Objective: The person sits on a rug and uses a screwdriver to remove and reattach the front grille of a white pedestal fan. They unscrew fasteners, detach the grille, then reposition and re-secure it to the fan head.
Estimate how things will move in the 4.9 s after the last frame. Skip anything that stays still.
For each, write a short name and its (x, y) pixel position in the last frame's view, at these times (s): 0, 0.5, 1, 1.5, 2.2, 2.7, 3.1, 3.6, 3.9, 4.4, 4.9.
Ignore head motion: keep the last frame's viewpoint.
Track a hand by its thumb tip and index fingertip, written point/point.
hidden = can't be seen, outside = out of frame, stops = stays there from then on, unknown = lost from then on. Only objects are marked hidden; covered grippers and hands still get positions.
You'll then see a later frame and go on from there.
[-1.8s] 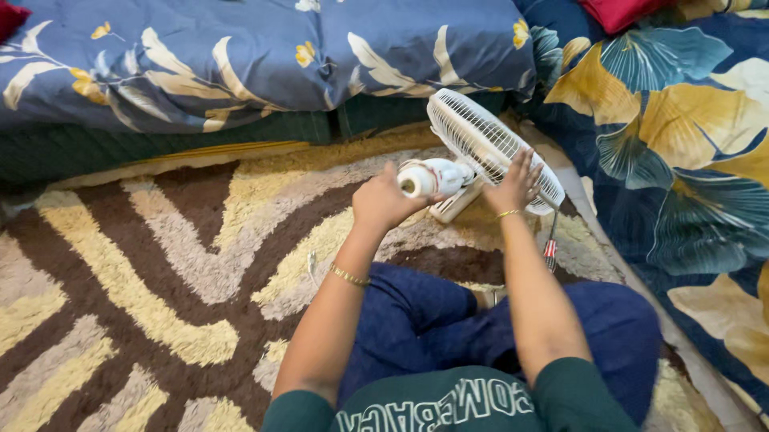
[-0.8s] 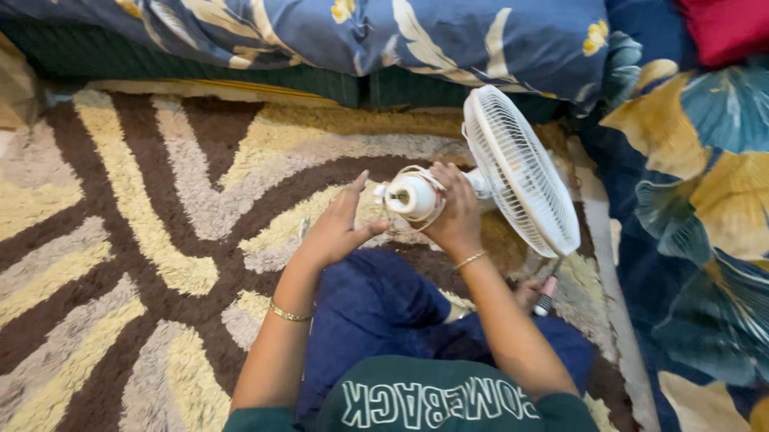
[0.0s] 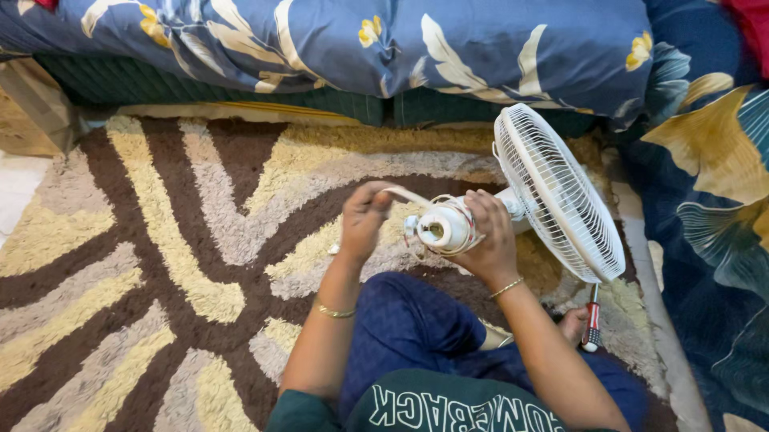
white pedestal fan: (538, 199) (542, 202) (526, 209) (523, 211) (530, 214) (548, 216) (542, 207) (538, 207) (536, 209) (529, 201) (534, 202)
white fan power cord: (433, 216) (359, 295) (422, 251) (420, 301) (437, 308) (446, 237) (439, 229) (441, 232) (441, 237) (439, 223) (430, 224)
left hand: (387, 194)/(400, 194) (314, 300)/(306, 281) (425, 255)/(432, 242) (426, 367)/(449, 322) (453, 406)/(440, 387) (518, 190)/(573, 183) (450, 179)/(448, 171) (425, 237)/(421, 214) (470, 231)/(472, 214) (436, 195)/(433, 196) (409, 243)/(412, 241)
right hand: (436, 247)/(466, 200) (435, 243)/(466, 196) (431, 242)/(463, 193) (432, 237)/(466, 182) (429, 233)/(464, 184) (436, 248)/(462, 198) (442, 252)/(460, 203) (438, 249)/(461, 200) (436, 247)/(466, 201) (436, 248)/(464, 195) (432, 241)/(451, 196)

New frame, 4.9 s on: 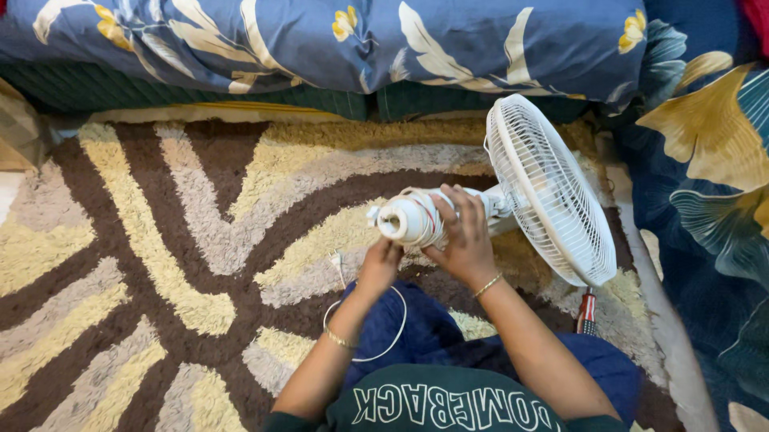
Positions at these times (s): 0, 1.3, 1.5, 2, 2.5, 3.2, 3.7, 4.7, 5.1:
white pedestal fan: (526, 198) (530, 193) (526, 192) (536, 199) (537, 206) (528, 195) (530, 203) (536, 203) (520, 228)
white fan power cord: (419, 223) (423, 227) (423, 228) (426, 208) (428, 210) (414, 204) (412, 209) (414, 213) (326, 266)
left hand: (399, 243)/(402, 240) (415, 176)/(420, 173) (416, 198)/(421, 198) (422, 272)/(408, 274) (420, 178)/(420, 167) (413, 280)/(407, 284) (419, 195)/(420, 183) (385, 245)/(387, 218) (365, 232)/(369, 220)
right hand: (421, 243)/(436, 197) (421, 250)/(445, 206) (421, 246)/(441, 202) (420, 227)/(440, 178) (422, 237)/(444, 191) (411, 219)/(431, 171) (415, 227)/(435, 176) (415, 237)/(434, 188) (410, 263)/(395, 225)

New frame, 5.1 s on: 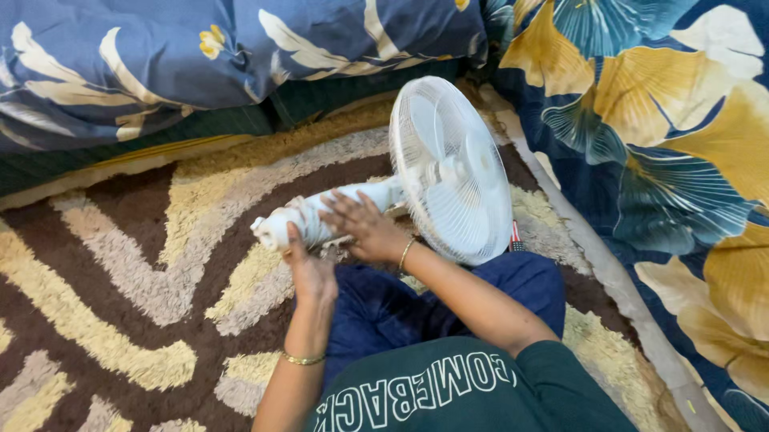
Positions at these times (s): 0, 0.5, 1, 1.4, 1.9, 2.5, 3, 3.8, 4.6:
white pedestal fan: (427, 182) (426, 189) (394, 196) (376, 209) (383, 201) (373, 201) (388, 191) (418, 166) (413, 157)
left hand: (289, 227)/(295, 218) (285, 233)/(277, 225) (225, 266)/(232, 258) (236, 298)/(254, 280) (257, 220)/(266, 211) (291, 225)/(283, 228) (300, 209)/(315, 209) (326, 199)/(337, 204) (347, 246)/(324, 210)
right hand: (345, 245)/(317, 213) (418, 202)/(416, 198) (392, 223)/(411, 186) (363, 268)/(351, 236) (378, 263)/(366, 236) (481, 168)/(458, 173) (491, 167)/(482, 155) (530, 146)/(531, 141) (517, 171)/(517, 152)

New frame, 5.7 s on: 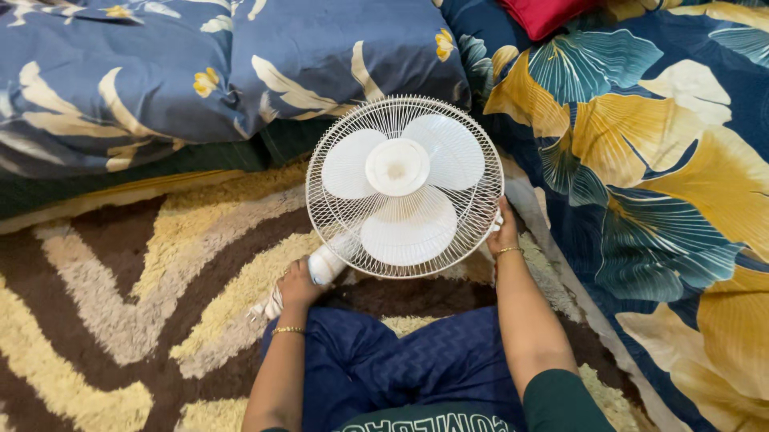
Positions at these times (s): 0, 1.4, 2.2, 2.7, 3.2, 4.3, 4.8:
white pedestal fan: (396, 194) (387, 199) (378, 186) stops
red-handled screwdriver: hidden hidden (503, 258) (473, 223) (433, 243) (440, 238) (450, 235)
left hand: (331, 285)/(305, 256) (334, 285)/(312, 273) (437, 210)/(416, 166) (434, 209)/(406, 160) (431, 206)/(404, 158) (433, 207)/(406, 161) (444, 204)/(416, 159)
right hand: (502, 196)/(486, 193) (475, 222)/(492, 199) (488, 268)/(499, 265) (457, 246)/(460, 247) (417, 276)/(421, 272) (422, 267)/(424, 261) (454, 251)/(431, 251)

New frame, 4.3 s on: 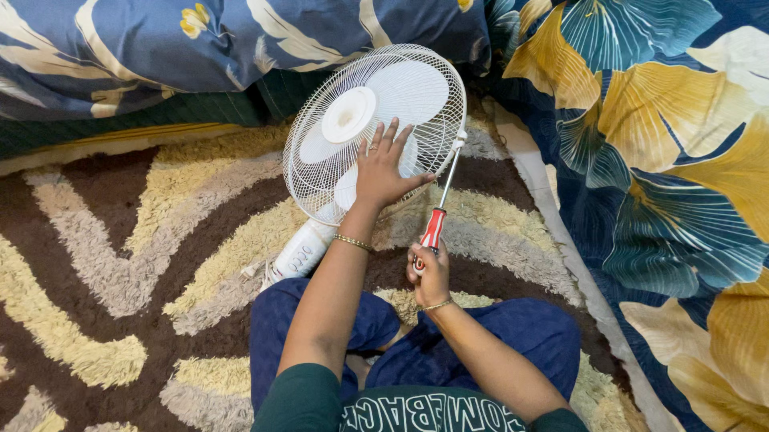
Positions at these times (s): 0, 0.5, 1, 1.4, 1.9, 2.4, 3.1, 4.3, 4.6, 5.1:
white pedestal fan: (368, 148) (372, 148) (371, 149) (370, 154) (379, 153) (397, 166) (410, 179) (431, 185) (426, 183) (425, 173)
red-handled screwdriver: (439, 216) (450, 213) (459, 211) (469, 218) (480, 240) (522, 227) hidden hidden hidden hidden
left hand: (434, 181)/(408, 127) (446, 178)/(420, 125) (451, 180)/(425, 128) (452, 178)/(426, 130) (451, 201)/(432, 150) (469, 236)/(459, 189) (388, 262)/(366, 237) (353, 258)/(331, 233) (350, 253)/(328, 229) (363, 236)/(324, 200)
right hand: (416, 244)/(420, 238) (453, 230)/(428, 228) (464, 228)/(441, 224) (453, 239)/(466, 237) (454, 252)/(447, 248) (505, 221)/(504, 228) (538, 195)/(514, 191) (544, 198)/(526, 191) (541, 195)/(525, 187) (540, 190)/(528, 187)

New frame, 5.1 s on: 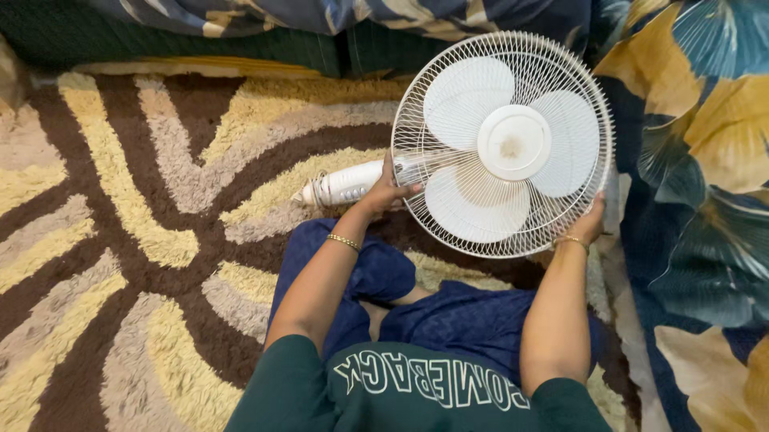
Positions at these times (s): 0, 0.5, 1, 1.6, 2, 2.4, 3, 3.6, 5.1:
white pedestal fan: (490, 149) (489, 156) (502, 163) (519, 152) (513, 153) (510, 152) (505, 139) (495, 135) (480, 127)
white fan power cord: (318, 193) (318, 193) (318, 193) (318, 193) (318, 193) (375, 160) (389, 153) (354, 195) (354, 198)
left hand: (417, 189)/(388, 152) (439, 199)/(399, 145) (488, 201)/(446, 136) (486, 179)/(490, 133) (327, 130)/(330, 117) (346, 169)/(360, 168) (385, 199)/(385, 202) (379, 205)/(383, 188) (325, 202)/(338, 191)
right hand: (603, 193)/(590, 190) (612, 188)/(598, 187) (498, 203)/(517, 186) (496, 218)/(534, 164) (497, 218)/(531, 161) (500, 211)/(527, 151) (494, 175)/(524, 121) (488, 176)/(501, 132) (469, 167)/(480, 129)

